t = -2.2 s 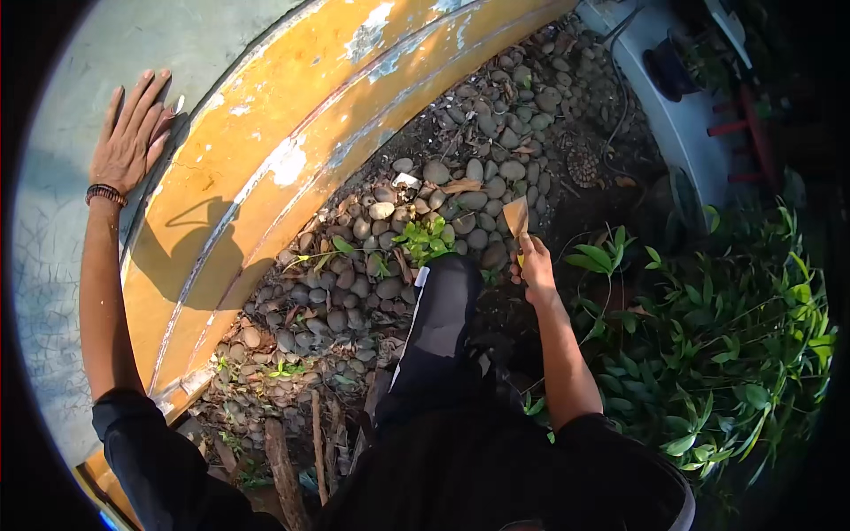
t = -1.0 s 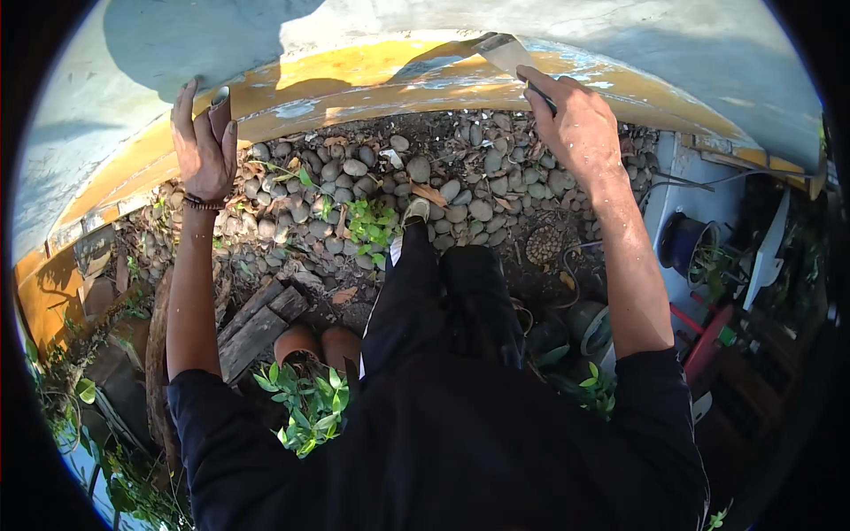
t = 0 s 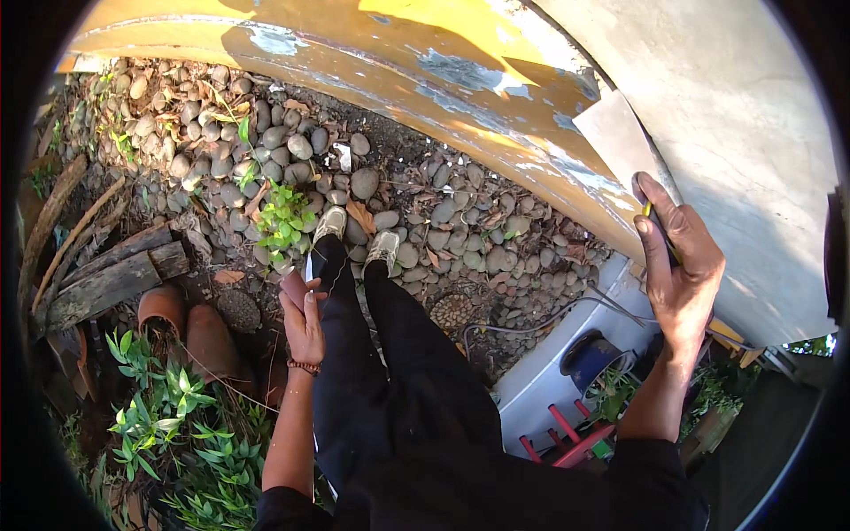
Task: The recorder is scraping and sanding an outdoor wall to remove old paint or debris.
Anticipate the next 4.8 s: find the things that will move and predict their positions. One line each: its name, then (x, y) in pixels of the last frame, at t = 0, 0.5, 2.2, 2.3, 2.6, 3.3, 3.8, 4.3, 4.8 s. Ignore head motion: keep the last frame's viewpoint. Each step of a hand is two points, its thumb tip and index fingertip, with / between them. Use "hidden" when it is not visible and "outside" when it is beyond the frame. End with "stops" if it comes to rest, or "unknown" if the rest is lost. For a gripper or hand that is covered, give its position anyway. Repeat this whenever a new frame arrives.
metal paint scraper with black and yellow handle: (634, 170) (605, 136) outside outside (466, 14) (608, 151) (671, 267) (518, 314) (479, 370)
curled reddish-brown sandpaper: (294, 288) (274, 289) (270, 301) (267, 305) (255, 368) (241, 368) (242, 368) (224, 354) (237, 346)
left hand: (306, 293)/(303, 284) (286, 293)/(281, 281) (282, 318)/(283, 309) (280, 322)/(281, 312) (264, 368)/(263, 358) (254, 371)/(248, 357) (254, 372)/(252, 363) (240, 361)/(231, 356) (248, 356)/(243, 351)
right hand: (641, 222)/(645, 180) (621, 181)/(613, 140) outside outside (464, 44)/(458, 7) (623, 200)/(626, 159) (665, 284)/(673, 267) (520, 329)/(525, 328) (475, 377)/(483, 373)

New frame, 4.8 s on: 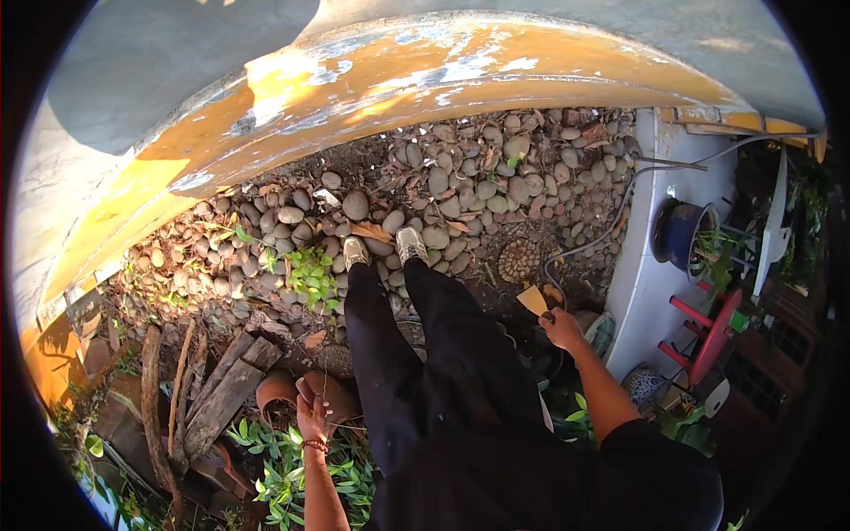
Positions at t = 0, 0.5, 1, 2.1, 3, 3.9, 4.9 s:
metal paint scraper with black and yellow handle: (541, 308) (437, 106) (431, 115) (489, 375) (574, 334) (548, 357) (597, 342)
curled reddish-brown sandpaper: (305, 390) (290, 386) (265, 387) (233, 314) hidden (648, 134) (741, 65)
left hand: (316, 394)/(314, 392) (301, 393)/(300, 390) (273, 390)/(271, 384) (231, 328)/(232, 330) (365, 324)/(354, 326) (648, 148)/(647, 119) (732, 62)/(755, 65)
right hand: (537, 318)/(549, 308) (442, 126)/(441, 145) (426, 121)/(433, 137) (485, 382)/(482, 385) (568, 343)/(563, 347) (542, 360)/(537, 364) (590, 342)/(583, 344)

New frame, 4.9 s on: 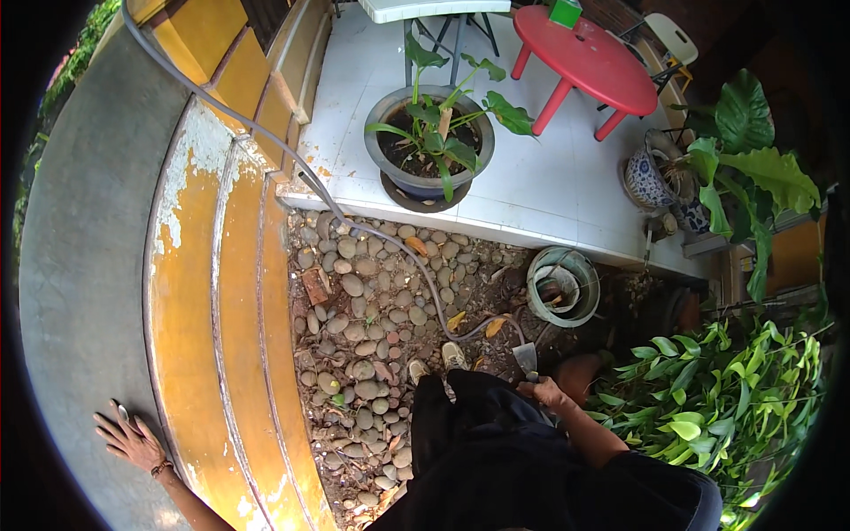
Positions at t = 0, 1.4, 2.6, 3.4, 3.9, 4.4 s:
metal paint scraper with black and yellow handle: (529, 366) (413, 406) (496, 397) (504, 410) (491, 349) (452, 281)
curled reddish-brown sandpaper: (125, 417) (127, 418) (381, 434) (395, 458) (404, 472) (364, 417)
left hand: (131, 416)/(108, 405) (130, 417)/(107, 407) (388, 442)/(374, 433) (420, 491)/(425, 481) (418, 481)/(414, 476) (432, 484)/(431, 483)
right hand: (519, 389)/(521, 392) (431, 416)/(433, 408) (505, 414)/(506, 403) (515, 431)/(519, 426) (482, 379)/(476, 375) (444, 305)/(442, 304)

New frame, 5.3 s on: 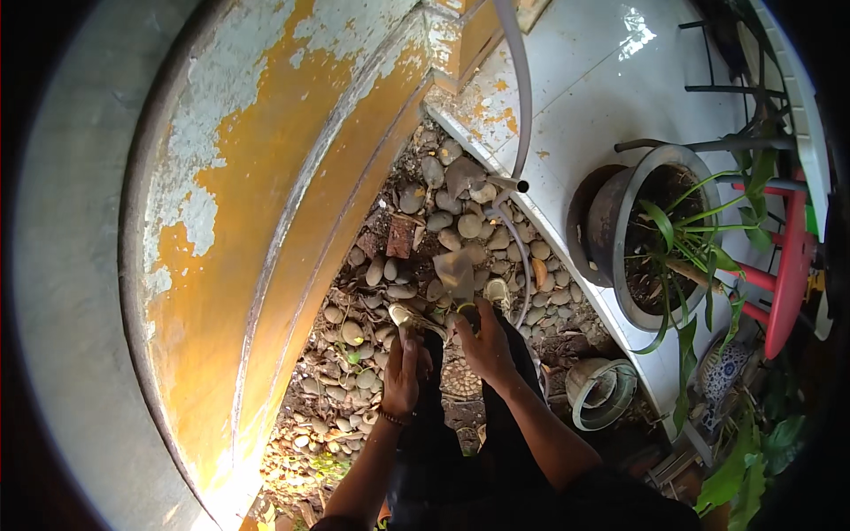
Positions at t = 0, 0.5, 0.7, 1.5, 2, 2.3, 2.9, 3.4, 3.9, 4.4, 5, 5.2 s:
metal paint scraper with black and yellow handle: (461, 292) (441, 258) (438, 248) (436, 203) (427, 204) (421, 205) (411, 206) (412, 205) (413, 203) (410, 207) (413, 205) (417, 204)
curled reddish-brown sandpaper: (408, 337) (417, 265) (405, 261) (365, 235) (369, 227) (374, 226) (362, 227) (363, 226) (382, 228) (360, 221) (364, 232) (361, 237)
left hand: (406, 340)/(418, 340) (417, 267)/(412, 272) (410, 265)/(400, 270) (377, 237)/(366, 233) (380, 226)/(373, 224) (383, 227)/(377, 224) (367, 223)/(368, 226) (374, 223)/(368, 223) (382, 225)/(378, 220) (352, 219)/(351, 211) (364, 229)/(360, 218) (350, 232)/(359, 222)
right hand: (454, 317)/(463, 303) (453, 278)/(452, 257) (456, 268)/(449, 245) (443, 213)/(441, 203) (430, 212)/(431, 207) (429, 214)/(428, 208) (426, 219)/(425, 217) stops

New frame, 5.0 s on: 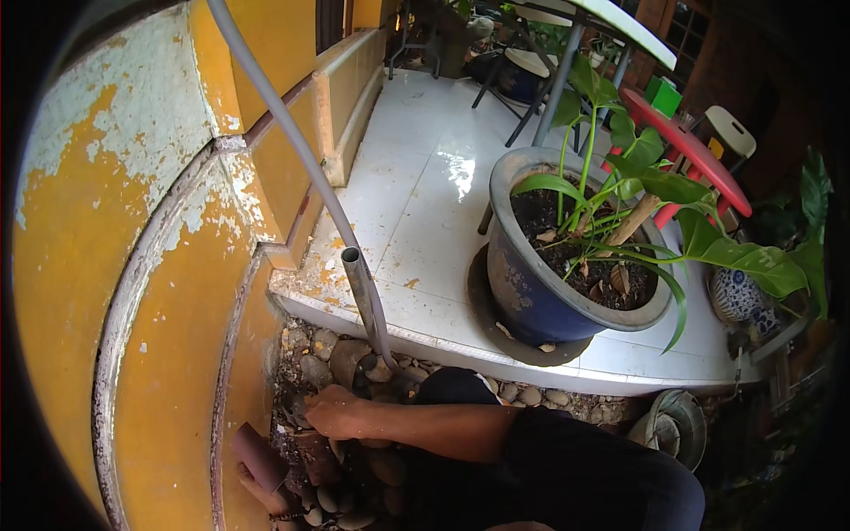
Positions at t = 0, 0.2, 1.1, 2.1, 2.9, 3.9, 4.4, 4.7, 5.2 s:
metal paint scraper with black and yellow handle: (301, 409) (304, 406) (302, 406) (278, 349) (289, 326) (219, 211) (197, 207) (193, 207) (201, 201)
curled reddish-brown sandpaper: (259, 457) (257, 463) (253, 468) (262, 464) (272, 449) (266, 444) (256, 469) (233, 487) (178, 496)
left hand: (255, 452)/(249, 442) (241, 459)/(248, 446) (231, 458)/(249, 446) (236, 459)/(248, 445) (261, 437)/(266, 426) (261, 433)/(253, 422) (250, 455)/(234, 447) (232, 480)/(216, 468) (146, 472)/(140, 471)
right hand: (324, 422)/(326, 422) (326, 423)/(328, 422) (327, 425)/(329, 424) (299, 373)/(295, 344) (297, 331)/(298, 301) (226, 231)/(234, 204) (217, 225)/(204, 208) (211, 218)/(198, 201) (217, 215)/(203, 201)

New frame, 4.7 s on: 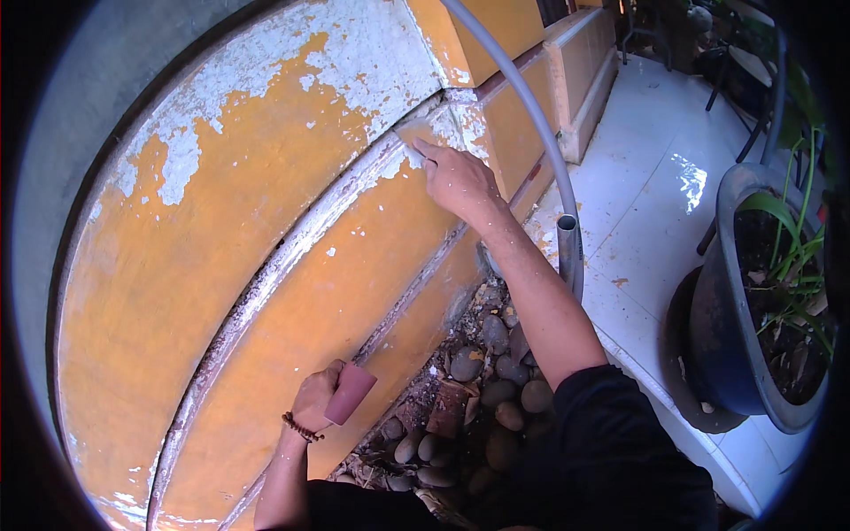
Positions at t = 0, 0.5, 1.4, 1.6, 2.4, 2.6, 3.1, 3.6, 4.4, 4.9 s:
metal paint scraper with black and yellow handle: (417, 145) (426, 142) (421, 138) (422, 150) (422, 133) (421, 140) (425, 143) (425, 141) (440, 129) (443, 128)
curled reddish-brown sandpaper: (349, 393) (289, 375) (276, 368) (276, 363) (288, 365) stops
left hand: (353, 387)/(346, 372) (274, 344)/(268, 342) (259, 350)/(252, 345) (264, 343)/(253, 340) (270, 348)/(263, 343) (268, 344)/(261, 340) (269, 342)/(256, 336) stops
right hand: (434, 158)/(423, 141) (441, 157)/(428, 143) (434, 155)/(425, 142) (436, 169)/(426, 156) (438, 148)/(428, 138) (441, 160)/(429, 149) (437, 159)/(429, 145) (437, 156)/(427, 143) (450, 146)/(443, 126) (459, 155)/(442, 135)

